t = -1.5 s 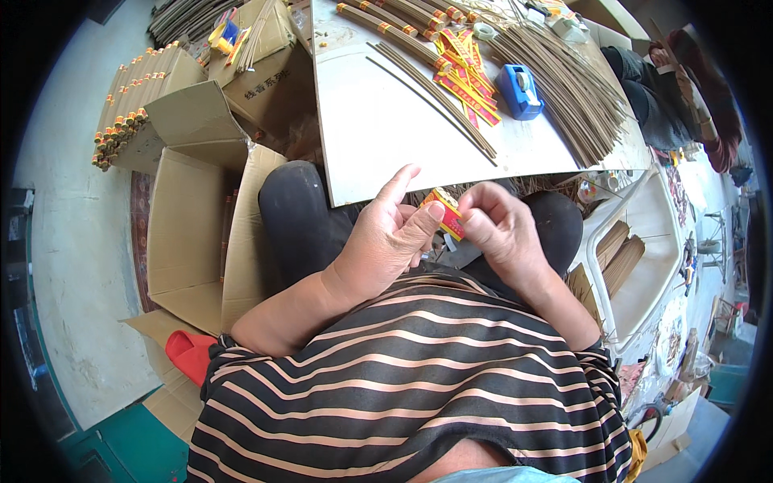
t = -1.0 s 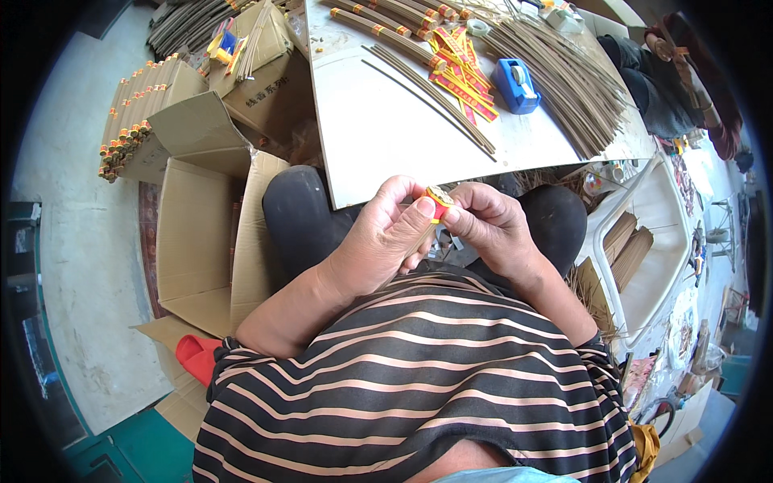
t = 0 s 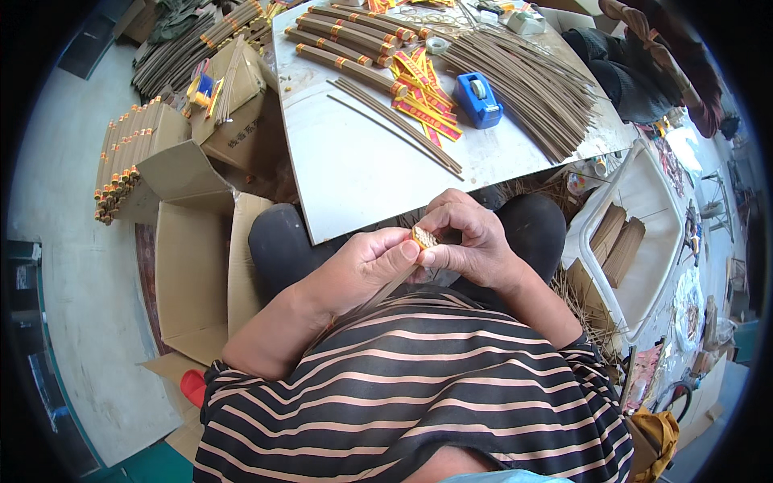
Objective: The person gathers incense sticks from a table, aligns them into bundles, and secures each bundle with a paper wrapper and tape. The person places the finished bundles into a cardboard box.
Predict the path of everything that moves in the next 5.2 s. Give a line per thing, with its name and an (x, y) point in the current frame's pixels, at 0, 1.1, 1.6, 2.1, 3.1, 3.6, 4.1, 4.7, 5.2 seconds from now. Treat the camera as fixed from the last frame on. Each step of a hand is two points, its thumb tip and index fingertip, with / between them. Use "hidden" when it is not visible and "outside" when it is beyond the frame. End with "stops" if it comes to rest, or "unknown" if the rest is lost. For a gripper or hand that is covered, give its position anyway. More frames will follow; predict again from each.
incense bundle with red and yellow wrappers: (377, 296) (421, 143) (422, 148) (424, 146) (361, 256) (359, 262) (368, 280) (378, 274) (377, 278)
left hand: (417, 241)/(432, 256) (479, 64)/(477, 78) (480, 67)/(478, 80) (478, 63)/(477, 78) (456, 158)/(453, 155) (457, 167)/(449, 162) (466, 179)/(460, 175) (425, 121)/(464, 174) (421, 127)/(457, 197)
right hand: (418, 262)/(424, 235) (483, 106)/(488, 114) (492, 121)/(494, 126) (502, 123)/(502, 127) (453, 142)/(461, 148) (450, 156)/(466, 163) (456, 170)/(478, 163) (457, 169)/(454, 145) (454, 169)/(449, 146)

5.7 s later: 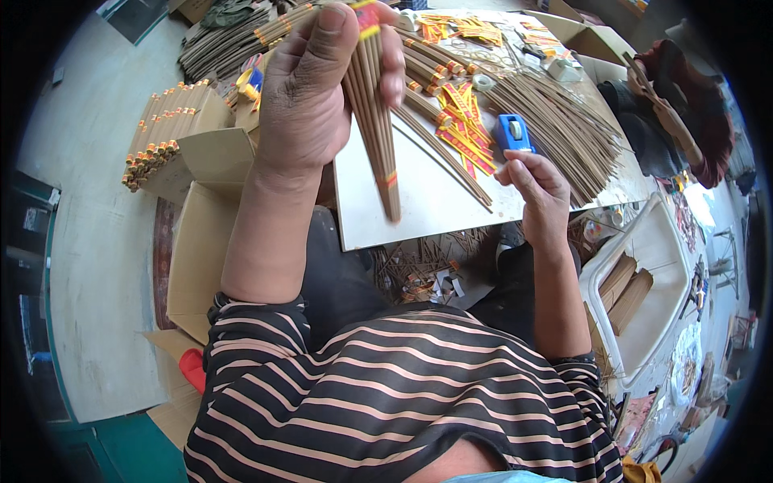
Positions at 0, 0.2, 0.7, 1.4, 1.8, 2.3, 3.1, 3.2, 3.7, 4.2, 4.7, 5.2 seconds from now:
incense bundle with red and yellow wrappers: (378, 139) (379, 132) (381, 136) (311, 188) (273, 209) (226, 219) (214, 241) (203, 240) (232, 259) (279, 273) hidden hidden
left hand: (322, 22)/(402, 24) (367, 60)/(376, 59) (313, 54)/(345, 55) (316, 159)/(309, 165) (261, 166)/(263, 182) (220, 211)/(238, 184) (195, 208)/(200, 213) (176, 200)/(188, 209) (236, 239)/(236, 239) (288, 265)/(286, 258) (261, 297)/(260, 298) (202, 243)/(203, 241)
right hand: (513, 165)/(506, 154) (508, 177)/(502, 170) (409, 215)/(421, 204) (338, 251)/(349, 247) (303, 266)/(314, 257) (257, 274)/(269, 273) (244, 288)/(249, 280) (232, 289)/(239, 279) (267, 277)/(259, 262) (276, 280)/(265, 276) (275, 283)/(263, 279) (268, 270)/(259, 262)

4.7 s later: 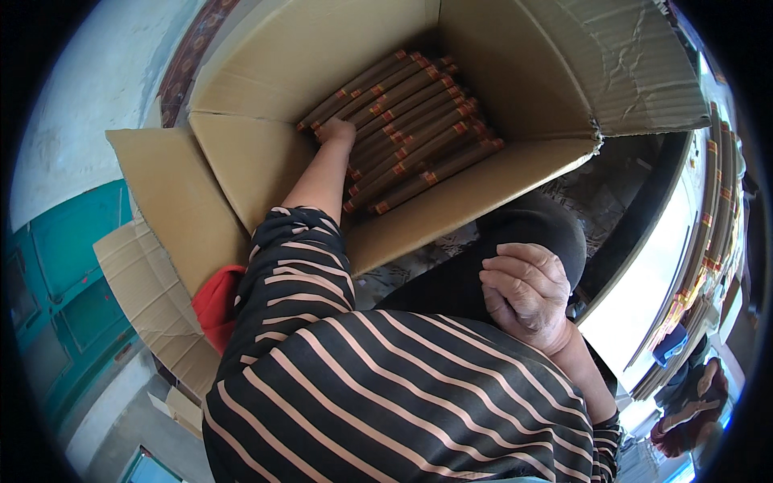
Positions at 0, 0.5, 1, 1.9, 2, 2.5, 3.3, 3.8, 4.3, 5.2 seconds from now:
bunch of unwrapped incense sticks: hidden hidden hidden (673, 347) (673, 348) (677, 349) (710, 375) (692, 366) (687, 375) (688, 380)
left hand: (346, 123)/(341, 120) (351, 15)/(352, 13) (692, 232)/(699, 218) (679, 307)/(682, 305) stops
right hand: (491, 283)/(490, 273) (527, 301)/(536, 288) (659, 374)/(666, 373) (653, 371)/(659, 368) (654, 371)/(659, 368) (659, 372)/(662, 369) (663, 401)/(671, 384) (676, 391)/(700, 372) (681, 419)/(692, 422) (678, 417)/(687, 419)

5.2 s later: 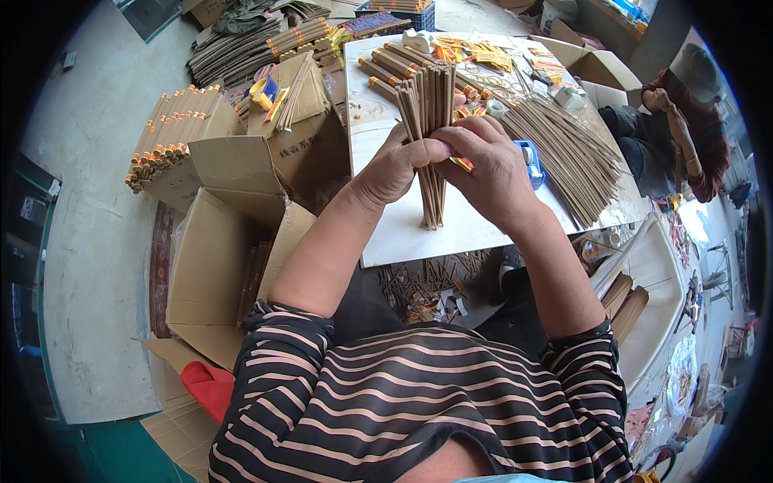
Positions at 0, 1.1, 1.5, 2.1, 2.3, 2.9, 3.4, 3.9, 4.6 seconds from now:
bunch of unwrapped incense sticks: (430, 151) (414, 148) (379, 127) (403, 157) (400, 162) (414, 176) (411, 190) stops
left hand: (442, 151)/(459, 101) (437, 80)/(445, 90) (332, 24)/(364, 27) (364, 76)/(367, 83) (406, 131)/(399, 127) (424, 158)/(425, 149) (417, 156)/(412, 168) (419, 154)/(413, 165) (419, 156)/(419, 163)
right hand: (440, 160)/(437, 143) (437, 182)/(424, 168) (456, 181)/(458, 170) (424, 224)/(436, 220) (424, 224)/(444, 213) (430, 244)/(429, 231) (567, 185)/(571, 180) (568, 192)/(574, 187) (575, 172)/(579, 182)

